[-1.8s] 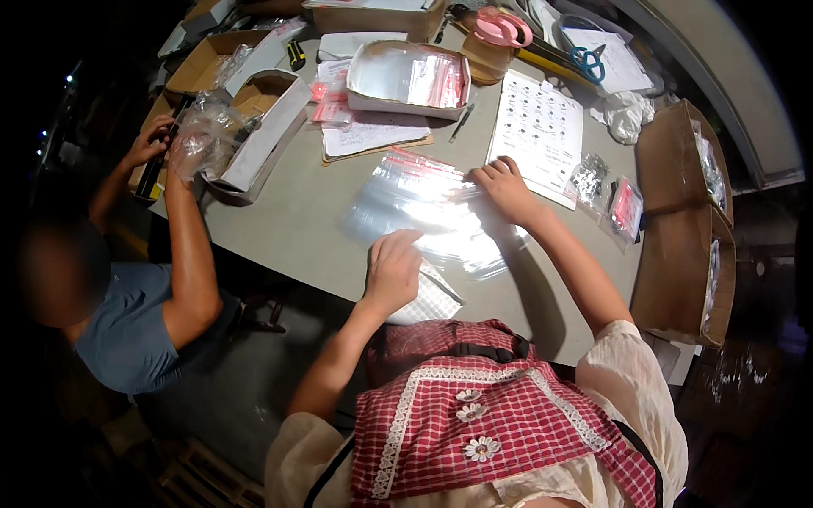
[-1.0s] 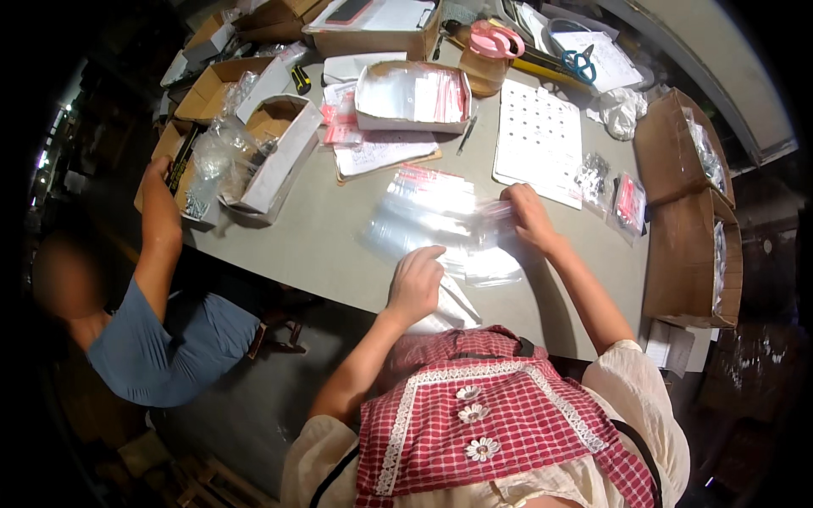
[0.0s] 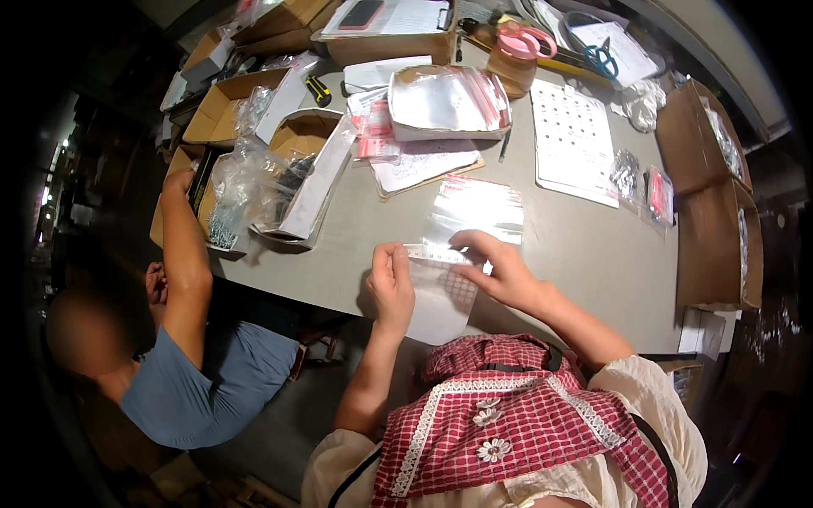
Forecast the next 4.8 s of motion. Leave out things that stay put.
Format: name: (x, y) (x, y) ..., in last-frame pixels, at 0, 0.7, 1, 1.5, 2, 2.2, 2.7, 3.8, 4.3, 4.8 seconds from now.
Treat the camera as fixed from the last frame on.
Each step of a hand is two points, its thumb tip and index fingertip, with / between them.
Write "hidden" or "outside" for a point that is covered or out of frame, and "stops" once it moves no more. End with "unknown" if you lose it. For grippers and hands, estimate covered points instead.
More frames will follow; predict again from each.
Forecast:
white sticker sheet: (440, 292) (470, 320) (474, 324) (467, 328) (467, 319) (469, 317) (485, 314) stops
left hand: (398, 250)/(400, 248) (472, 288)/(471, 278) (477, 292)/(474, 290) (477, 290)/(476, 289) (464, 280)/(463, 283) (464, 278)/(464, 282) (487, 279)/(486, 277) (486, 277)/(484, 276) (487, 276)/(484, 274) (491, 273)/(489, 270)
right hand: (453, 279)/(453, 244) (486, 292)/(489, 283) (491, 292)/(491, 281) (496, 292)/(493, 286) (489, 299)/(483, 289) (487, 294)/(482, 286) (503, 232)/(503, 229) (536, 227)/(534, 214) (536, 220)/(540, 201) (512, 279)/(512, 270)

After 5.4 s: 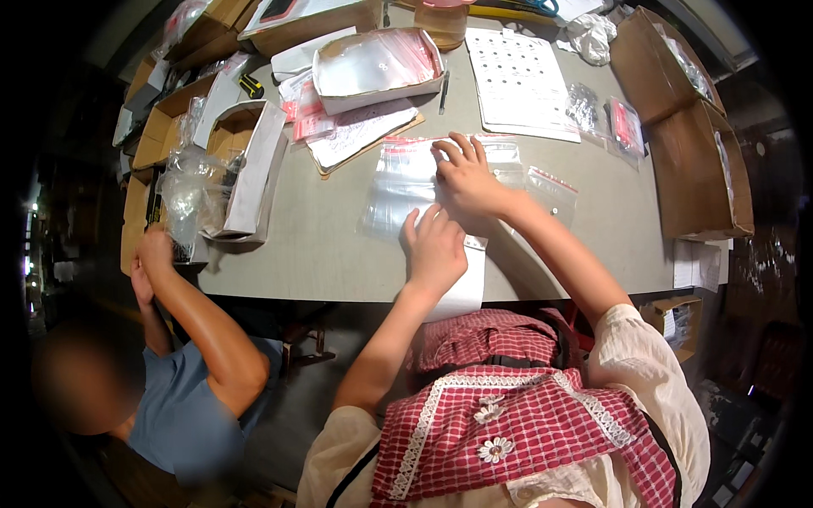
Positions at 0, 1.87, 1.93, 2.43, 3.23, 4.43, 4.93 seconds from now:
white sticker sheet: (462, 277) (499, 281) (498, 280) (430, 264) (441, 264) (476, 276) (466, 280)
bunch of clear zip bags: (527, 193) (508, 194) (506, 196) (380, 72) stops
left hand: (458, 236)/(456, 234) (493, 256)/(493, 252) (491, 256)/(490, 252) (411, 233)/(408, 232) (427, 233)/(431, 216) (455, 254)/(457, 244) (442, 248)/(447, 245)
right hand: (444, 179)/(445, 168) (527, 181)/(526, 165) (520, 182)/(519, 166) (430, 71)/(433, 58) (460, 220)/(449, 212) (481, 255)/(478, 247) (477, 255)/(479, 249)

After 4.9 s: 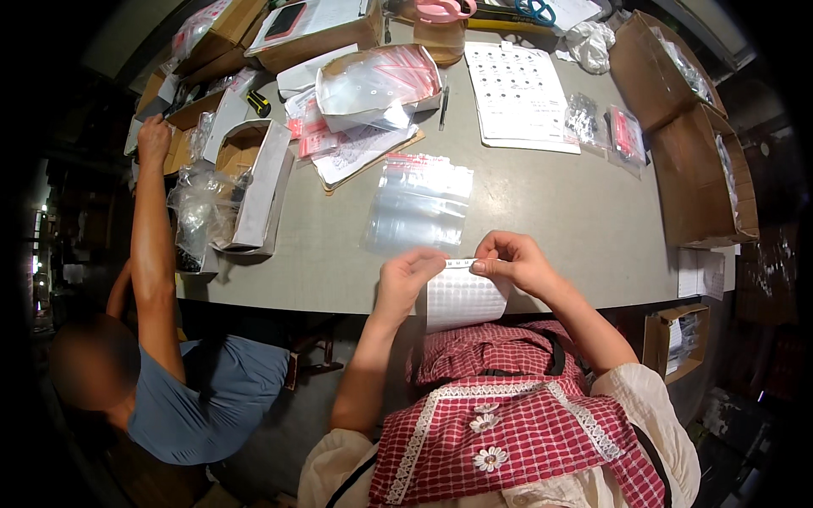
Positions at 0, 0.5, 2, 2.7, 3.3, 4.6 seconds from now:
white sticker sheet: (465, 293) (453, 290) (444, 284) (435, 292) (444, 286) (441, 294)
left hand: (442, 262)/(446, 259) (438, 258)/(433, 260) (414, 248)/(415, 249) (410, 248)/(409, 252) stops
right hand: (476, 269)/(478, 263) (461, 262)/(463, 254) (470, 210)/(472, 197) (431, 254)/(427, 244) (492, 203)/(501, 197) (438, 260)/(425, 247)

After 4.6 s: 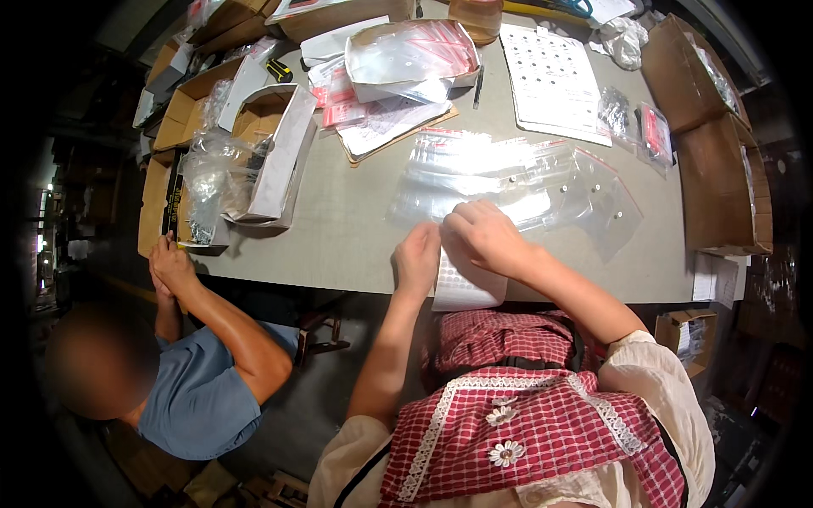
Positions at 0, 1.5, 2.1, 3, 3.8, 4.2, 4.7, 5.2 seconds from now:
white sticker sheet: (466, 277) (468, 269) (467, 270) (481, 274) (480, 267) (494, 272) (481, 270) (471, 271)
stack of clear zip bags: (451, 179) (452, 177) (474, 180) (474, 180) (485, 183) (510, 183) stops
left hand: (433, 227)/(437, 234) (434, 226)/(432, 230) (428, 228)/(429, 230) (466, 237)/(464, 236) (460, 232)/(460, 227) (480, 233)/(476, 230) (459, 232)/(454, 231) (454, 232)/(449, 230)
right hand: (465, 242)/(454, 227) (480, 171)/(480, 159) (486, 239)/(484, 233) (483, 242)/(485, 234) (512, 178)/(515, 159) (501, 241)/(501, 230) (463, 186)/(465, 178) (483, 216)/(482, 206)

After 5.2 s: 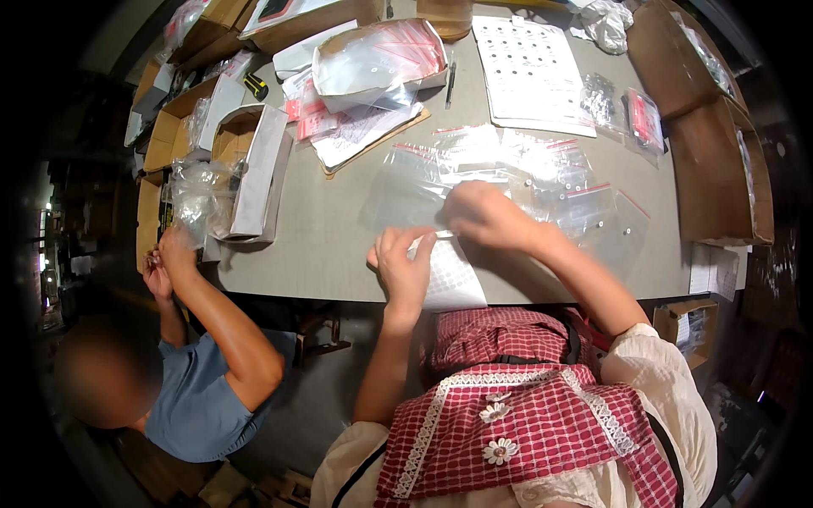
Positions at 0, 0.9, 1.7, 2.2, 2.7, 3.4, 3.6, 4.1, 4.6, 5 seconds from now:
white sticker sheet: (451, 274) (429, 276) (429, 275) (424, 273) (419, 272) (418, 272) (421, 273) (419, 276) (425, 275) (428, 275)
stack of clear zip bags: (489, 179) (482, 182) (502, 181) (512, 185) (524, 186) (509, 183) (513, 180) (497, 189) (480, 185) (467, 191)
left hand: (433, 236)/(428, 234) (405, 240)/(400, 240) (406, 247)/(401, 245) (404, 246)/(399, 246) (401, 243)/(396, 244) (397, 245)/(391, 246) (397, 245)/(393, 246) (403, 248)/(398, 250) (408, 247)/(403, 248) (411, 247)/(406, 247)
right hand: (460, 219)/(458, 209) (429, 215)/(426, 207) (409, 191)/(401, 181) (616, 198)/(620, 186) (605, 204)/(604, 186) (569, 169)/(556, 141) (570, 177)/(558, 148) (566, 188)/(556, 163) (549, 165)/(536, 145) (510, 149)/(506, 142)

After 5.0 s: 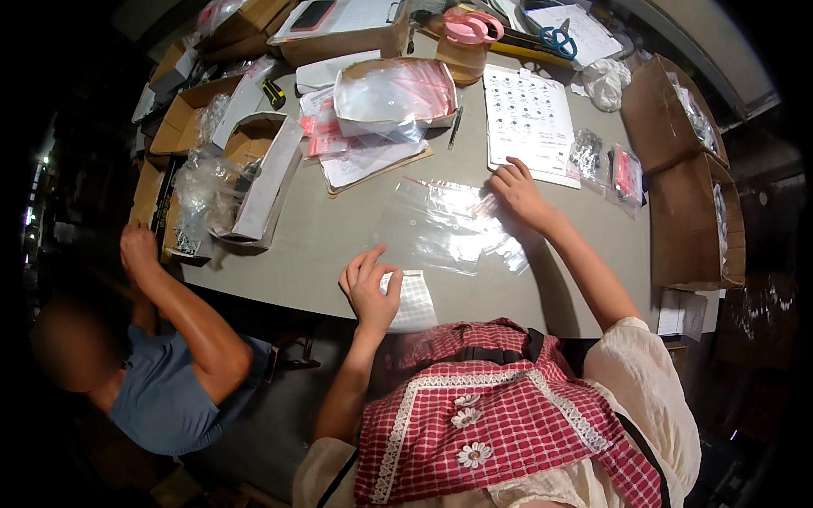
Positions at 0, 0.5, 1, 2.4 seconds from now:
stack of clear zip bags: (455, 229) (442, 232) (415, 237) (390, 93)
right hand: (499, 194)/(496, 187) (483, 210)/(472, 187) (442, 215)/(438, 189) (421, 125)/(413, 117)

